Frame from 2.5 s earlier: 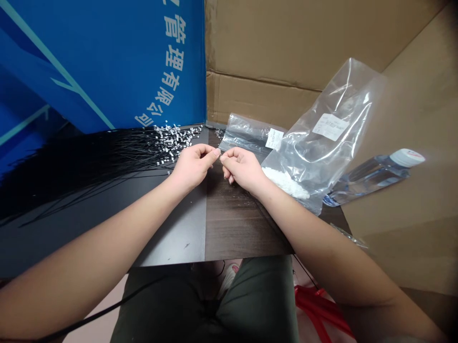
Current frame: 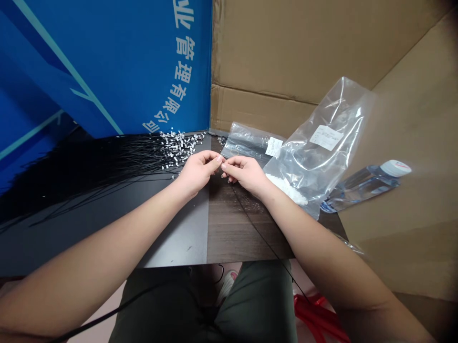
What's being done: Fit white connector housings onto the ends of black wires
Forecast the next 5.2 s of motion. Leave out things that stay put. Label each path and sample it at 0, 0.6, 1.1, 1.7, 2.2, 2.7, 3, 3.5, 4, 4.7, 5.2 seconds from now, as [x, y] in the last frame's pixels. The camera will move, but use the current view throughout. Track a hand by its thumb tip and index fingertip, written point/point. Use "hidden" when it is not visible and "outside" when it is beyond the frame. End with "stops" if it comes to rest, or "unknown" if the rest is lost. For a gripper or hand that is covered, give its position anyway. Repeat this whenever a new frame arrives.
thin black wire: [259, 232] [262, 231] [261, 232] [261, 232] [258, 229] [257, 222] [253, 222] [250, 222] [255, 220] [262, 220] [259, 222]
small white connector housing: hidden [229, 175] [230, 175] hidden hidden [221, 153] [222, 156] [224, 156] [225, 159] stops
left hand: [226, 159]/[222, 165] [221, 172]/[228, 175] [230, 176]/[230, 176] [228, 175]/[226, 175] [224, 158]/[222, 160] [223, 151]/[221, 152] [225, 155]/[221, 155] [227, 158]/[224, 155] [228, 158]/[224, 161] [227, 163]/[222, 166] [225, 160]/[220, 163]
right hand: [219, 165]/[224, 171] [240, 150]/[242, 154] [237, 152]/[238, 156] [234, 154]/[236, 158] [233, 154]/[234, 158] [231, 155]/[233, 160] [229, 156]/[230, 162] [223, 155]/[226, 161] [226, 158]/[229, 164] stops

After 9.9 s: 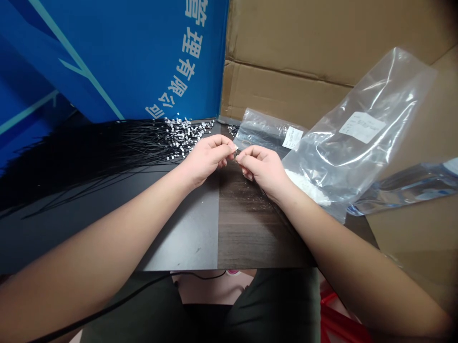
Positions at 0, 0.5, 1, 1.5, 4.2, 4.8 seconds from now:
thin black wire: [282, 219] [285, 220] [285, 220] [285, 220] [275, 222] [255, 228]
left hand: [237, 151]/[232, 154] [237, 151]/[232, 155] [238, 151]/[232, 155] [238, 153]/[232, 156] [232, 151]/[229, 154] [229, 160]/[225, 161]
right hand: [237, 161]/[240, 162] [239, 160]/[243, 162] [239, 160]/[242, 162] [238, 160]/[242, 162] [244, 130]/[231, 129] [229, 160]/[231, 164]

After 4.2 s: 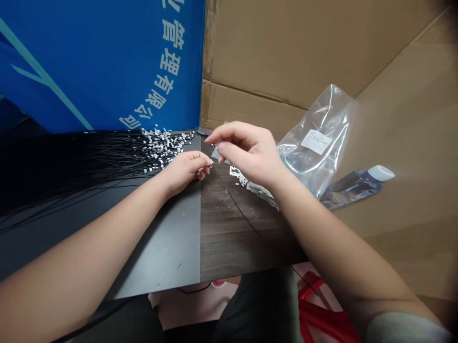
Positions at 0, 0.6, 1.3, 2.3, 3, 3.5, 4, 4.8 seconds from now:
thin black wire: [254, 229] [236, 236] [236, 238] [222, 238] [224, 240] [223, 243] [218, 242] [213, 243]
small white connector housing: [213, 164] hidden hidden hidden [220, 166] stops
left hand: [212, 164]/[209, 167] [210, 173]/[206, 174] [216, 174]/[209, 178] [220, 174]/[216, 175] [221, 171]/[219, 177] [218, 173]/[216, 178] stops
right hand: [221, 148]/[209, 147] [209, 172]/[212, 176] [215, 176]/[218, 177] [220, 167]/[219, 170] [222, 168]/[223, 171] stops

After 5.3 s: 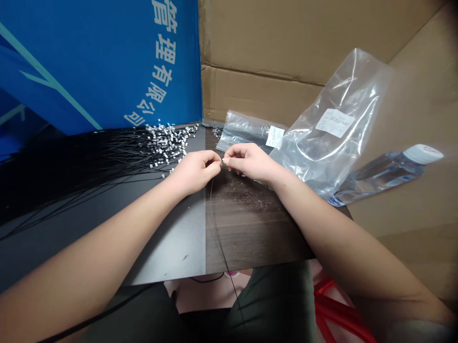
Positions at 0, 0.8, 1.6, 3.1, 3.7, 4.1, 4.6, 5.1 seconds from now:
thin black wire: [217, 236] [215, 237] [212, 235] [198, 234] stops

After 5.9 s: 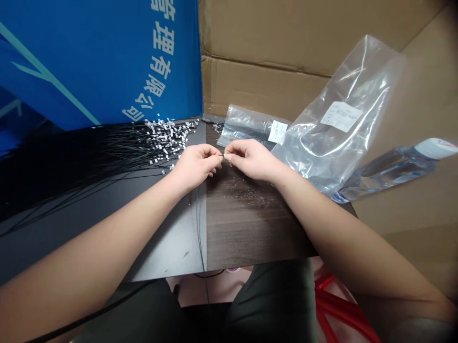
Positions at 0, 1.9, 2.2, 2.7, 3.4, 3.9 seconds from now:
thin black wire: [198, 233] [74, 179] hidden hidden hidden hidden
thin black wire: hidden hidden hidden hidden [234, 128] [223, 108]
left hand: [222, 162]/[221, 162] [138, 144]/[135, 144] [88, 126]/[80, 131] [254, 192]/[239, 200] [257, 205]/[240, 209] [259, 203]/[239, 206]
right hand: [228, 158]/[228, 162] [242, 131]/[244, 138] [249, 133]/[251, 141] [233, 137]/[233, 142] [214, 125]/[212, 129] [212, 49]/[214, 63]

